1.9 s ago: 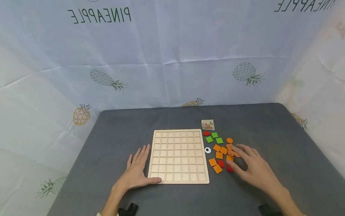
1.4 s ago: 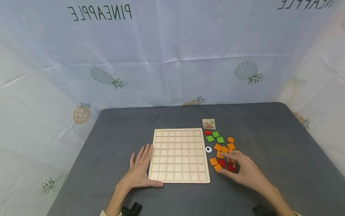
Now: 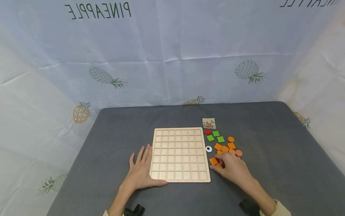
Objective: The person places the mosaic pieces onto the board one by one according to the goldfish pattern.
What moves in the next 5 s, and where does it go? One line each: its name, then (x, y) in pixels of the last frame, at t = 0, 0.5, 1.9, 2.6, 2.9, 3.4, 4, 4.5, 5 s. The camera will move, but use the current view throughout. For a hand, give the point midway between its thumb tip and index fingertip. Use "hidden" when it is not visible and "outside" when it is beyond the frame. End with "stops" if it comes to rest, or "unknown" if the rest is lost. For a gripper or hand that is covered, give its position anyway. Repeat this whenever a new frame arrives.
salmon orange round tile: (239, 153) hidden (239, 153) (226, 146) (210, 147) (190, 148) (167, 155) (159, 156) (158, 159)
right hand: (212, 168) (220, 159) (240, 156) (223, 150) (209, 151) (189, 152) (165, 157) (158, 159) (156, 162)

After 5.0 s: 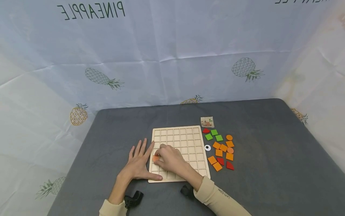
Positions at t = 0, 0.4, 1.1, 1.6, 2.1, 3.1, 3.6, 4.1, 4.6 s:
right hand: (154, 162) (154, 162) (154, 162) (162, 154) (185, 135) (229, 128) (229, 137) stops

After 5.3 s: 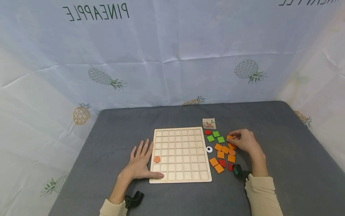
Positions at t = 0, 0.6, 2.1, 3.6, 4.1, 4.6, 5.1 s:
bright orange round tile: (230, 137) (230, 137) (224, 130) (163, 141) (159, 146) stops
right hand: (230, 140) (230, 140) (223, 132) (160, 143) (156, 148) stops

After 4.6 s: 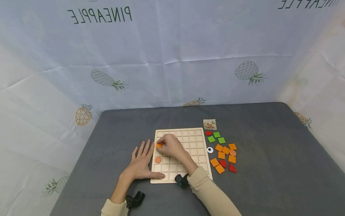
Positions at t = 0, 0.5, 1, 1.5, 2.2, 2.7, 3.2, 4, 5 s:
right hand: (156, 148) (156, 148) (156, 148) (157, 149) (162, 147) (173, 147) (189, 149) (210, 152) (234, 155)

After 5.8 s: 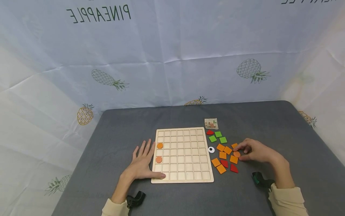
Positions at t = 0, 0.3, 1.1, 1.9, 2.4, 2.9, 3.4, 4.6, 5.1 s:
salmon orange round tile: (237, 154) (237, 153) (235, 149) (229, 144) (220, 139) (197, 141) (180, 145) (166, 166) (166, 166)
right hand: (239, 157) (239, 156) (235, 154) (228, 148) (219, 143) (196, 144) (178, 149) (164, 169) (164, 170)

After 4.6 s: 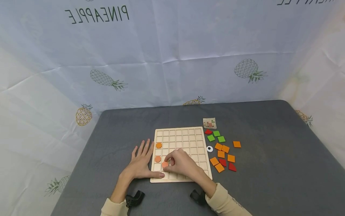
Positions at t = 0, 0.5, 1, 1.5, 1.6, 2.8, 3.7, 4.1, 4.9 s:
right hand: (163, 168) (163, 169) (162, 169) (162, 170) (163, 170) (164, 169) (191, 160) (206, 156) (223, 164)

